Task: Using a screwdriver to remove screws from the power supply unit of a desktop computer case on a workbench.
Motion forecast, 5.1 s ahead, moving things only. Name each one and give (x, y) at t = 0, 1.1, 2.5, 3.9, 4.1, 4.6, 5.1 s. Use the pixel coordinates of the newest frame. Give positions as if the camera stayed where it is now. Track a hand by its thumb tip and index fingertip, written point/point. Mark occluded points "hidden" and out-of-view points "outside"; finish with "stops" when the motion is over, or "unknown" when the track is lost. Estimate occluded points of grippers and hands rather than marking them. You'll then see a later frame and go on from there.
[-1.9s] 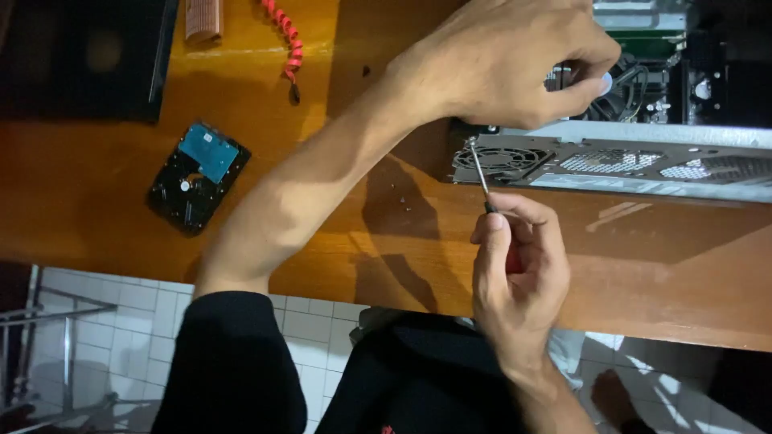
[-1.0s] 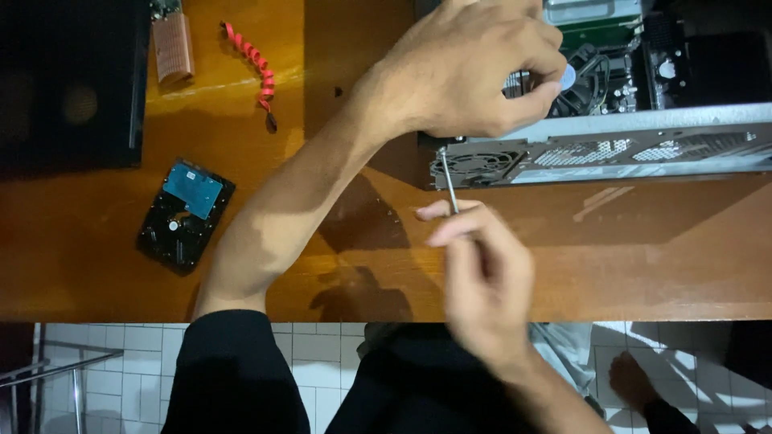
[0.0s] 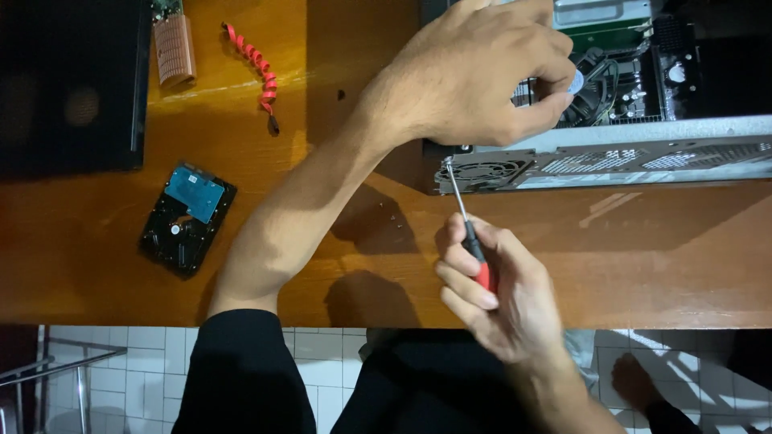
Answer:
red-handled screwdriver: (469, 231) (463, 238) (445, 237) (485, 232) (487, 237) (477, 222) (471, 223)
small silver screw: (449, 162) (452, 162) (445, 165) (501, 170) (471, 184) (449, 168) (446, 167)
right hand: (476, 226)/(459, 236) (466, 229)/(463, 274) (445, 221)/(416, 212) (494, 231)/(443, 237) (475, 241)/(450, 199) (466, 220)/(440, 181) (463, 225)/(435, 190)

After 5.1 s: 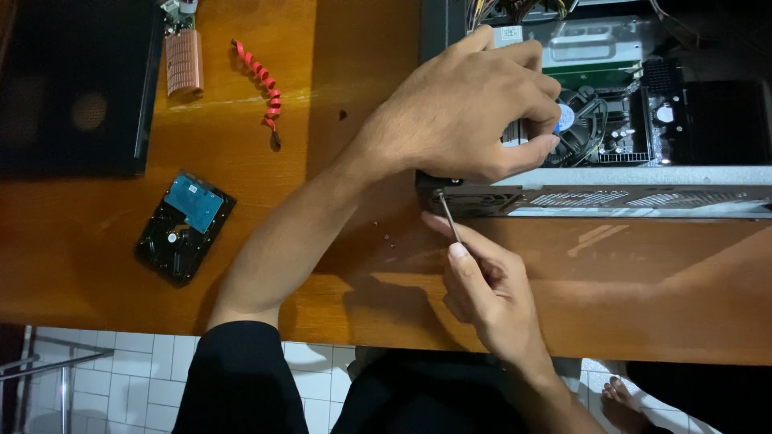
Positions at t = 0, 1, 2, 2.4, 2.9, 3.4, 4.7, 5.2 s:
red-handled screwdriver: (461, 248) (449, 268) (466, 263) (462, 260) (465, 267) (459, 260) (461, 257) (445, 248)
left hand: (554, 139)/(511, 149) (558, 136)/(518, 148) (555, 140)/(518, 152) (548, 150)/(553, 129) (535, 69)/outside (541, 74)/outside (536, 70)/outside (537, 72)/outside
right hand: (452, 250)/(428, 214) (436, 262)/(422, 215) (471, 289)/(461, 216) (461, 273)/(420, 243) (458, 270)/(418, 248) (459, 264)/(432, 232) (448, 265)/(457, 211) (427, 286)/(455, 214)

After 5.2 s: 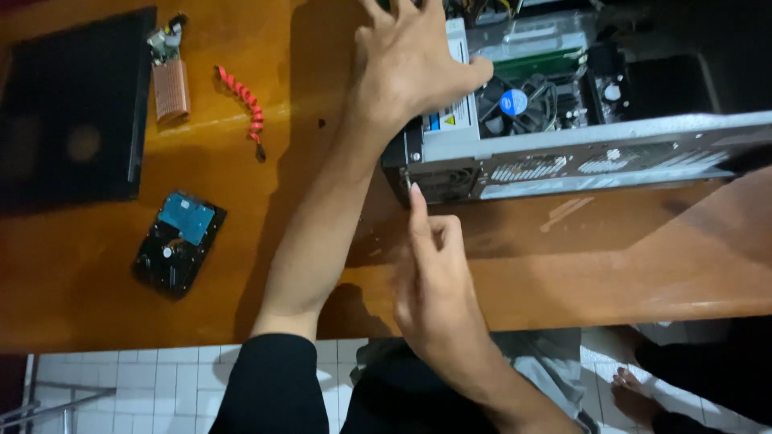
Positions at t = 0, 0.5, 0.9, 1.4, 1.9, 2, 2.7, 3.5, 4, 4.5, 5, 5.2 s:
red-handled screwdriver: (415, 223) (429, 231) (433, 227) (442, 224) (443, 230) (427, 239) (413, 244) (432, 234) (434, 233) (411, 242) (440, 206) (455, 258)
right hand: (404, 262)/(418, 189) (412, 245)/(396, 206) (425, 220)/(403, 197) (435, 218)/(408, 198) (442, 241)/(406, 197) (416, 254)/(399, 197) (399, 277)/(377, 250) (437, 230)/(394, 242) (461, 238)/(394, 211) (421, 251)/(388, 224) (449, 185)/(424, 201) (452, 251)/(443, 279)

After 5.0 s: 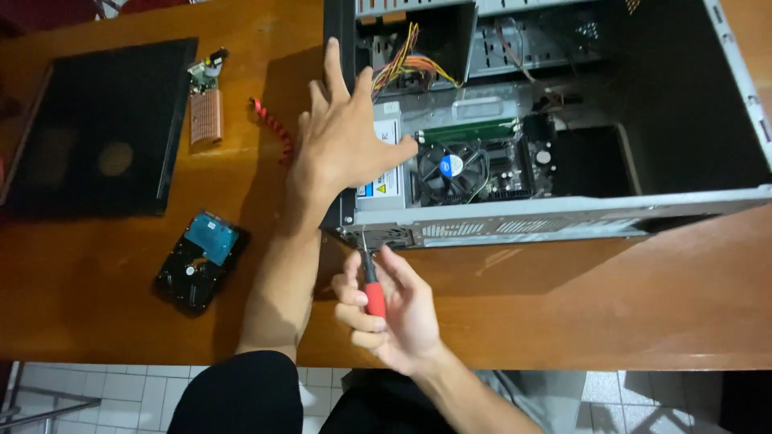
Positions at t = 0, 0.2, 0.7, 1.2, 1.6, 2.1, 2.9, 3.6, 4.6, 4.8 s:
red-handled screwdriver: (369, 269) (385, 308) (477, 276) (484, 274) stops
left hand: (415, 140)/(367, 72) (413, 144)/(366, 74) (422, 129)/(364, 50) (358, 253)/(334, 249) (340, 244)/(329, 245) (342, 236)/(334, 240) (345, 239)/(331, 238) (350, 237)/(335, 239) (356, 276)/(357, 269) (342, 272)/(345, 261)
right hand: (382, 249)/(355, 265) (383, 303)/(374, 327) (470, 295)/(463, 265) (491, 256)/(495, 235) (494, 227)/(491, 231) (498, 225)/(491, 232) (499, 222)/(493, 232) (500, 221)/(492, 232) (381, 283)/(376, 260) (376, 281)/(366, 265)

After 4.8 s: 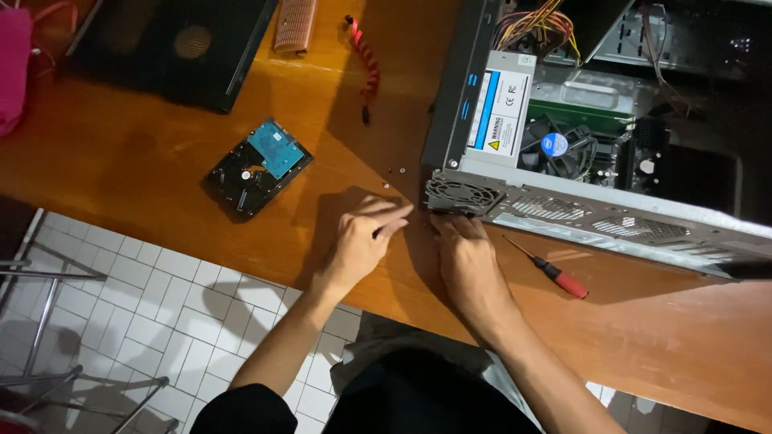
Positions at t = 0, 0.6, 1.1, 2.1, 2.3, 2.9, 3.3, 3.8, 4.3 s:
red-handled screwdriver: (544, 266) (544, 266) (544, 266) (556, 284) (535, 296) (523, 295) (503, 299) (509, 301) (553, 303)
small silver screw: (402, 170) (402, 170) (401, 173) (466, 256) (477, 260) (483, 264) (483, 264) (506, 268) (557, 272)
left hand: (405, 221)/(413, 211) (388, 165)/(373, 179) (408, 164)/(394, 174) (462, 259)/(470, 251) (472, 263)/(482, 254) (483, 267)/(491, 258) (485, 268)/(493, 252) (483, 281)/(497, 236) (565, 131)/(527, 59)
right hand: (438, 240)/(432, 221) (415, 257)/(414, 223) (426, 245)/(416, 233) (565, 292)/(559, 281) (546, 304)/(539, 285) (534, 310)/(527, 286) (502, 308)/(490, 282) (515, 314)/(496, 291) (558, 317)/(540, 291)

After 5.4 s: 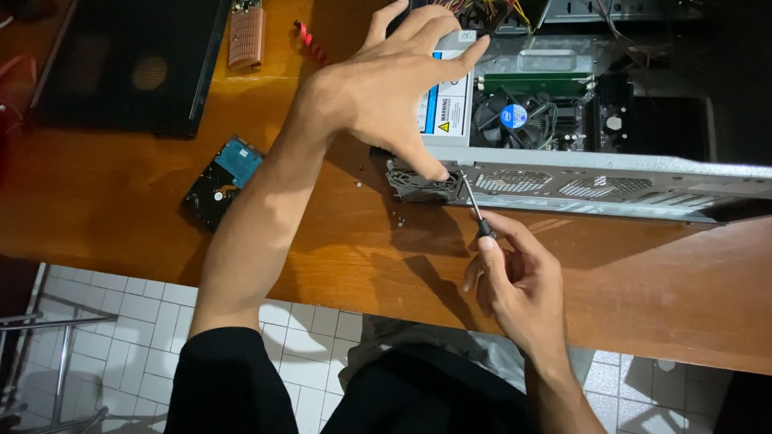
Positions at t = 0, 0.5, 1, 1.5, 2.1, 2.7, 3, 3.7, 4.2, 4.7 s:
red-handled screwdriver: (485, 229) (481, 230) (464, 237) (455, 239) (460, 241) (463, 235) (466, 228) stops
left hand: (438, 181)/(485, 40) (442, 178)/(489, 39) (448, 179)/(493, 42) (465, 183)/(489, 38) (441, 203)/(487, 37) (444, 185)/(485, 37) (446, 182)/(487, 35) (450, 183)/(486, 37) (450, 184)/(492, 37) (454, 177)/(491, 33)
right hand: (482, 240)/(471, 216) (477, 246)/(470, 216) (479, 241)/(460, 211) (468, 222)/(461, 225) (471, 243)/(463, 223) (473, 209)/(452, 216) (476, 211)/(445, 203) (473, 207)/(452, 208) (477, 208)/(463, 204) (469, 214)/(437, 194)

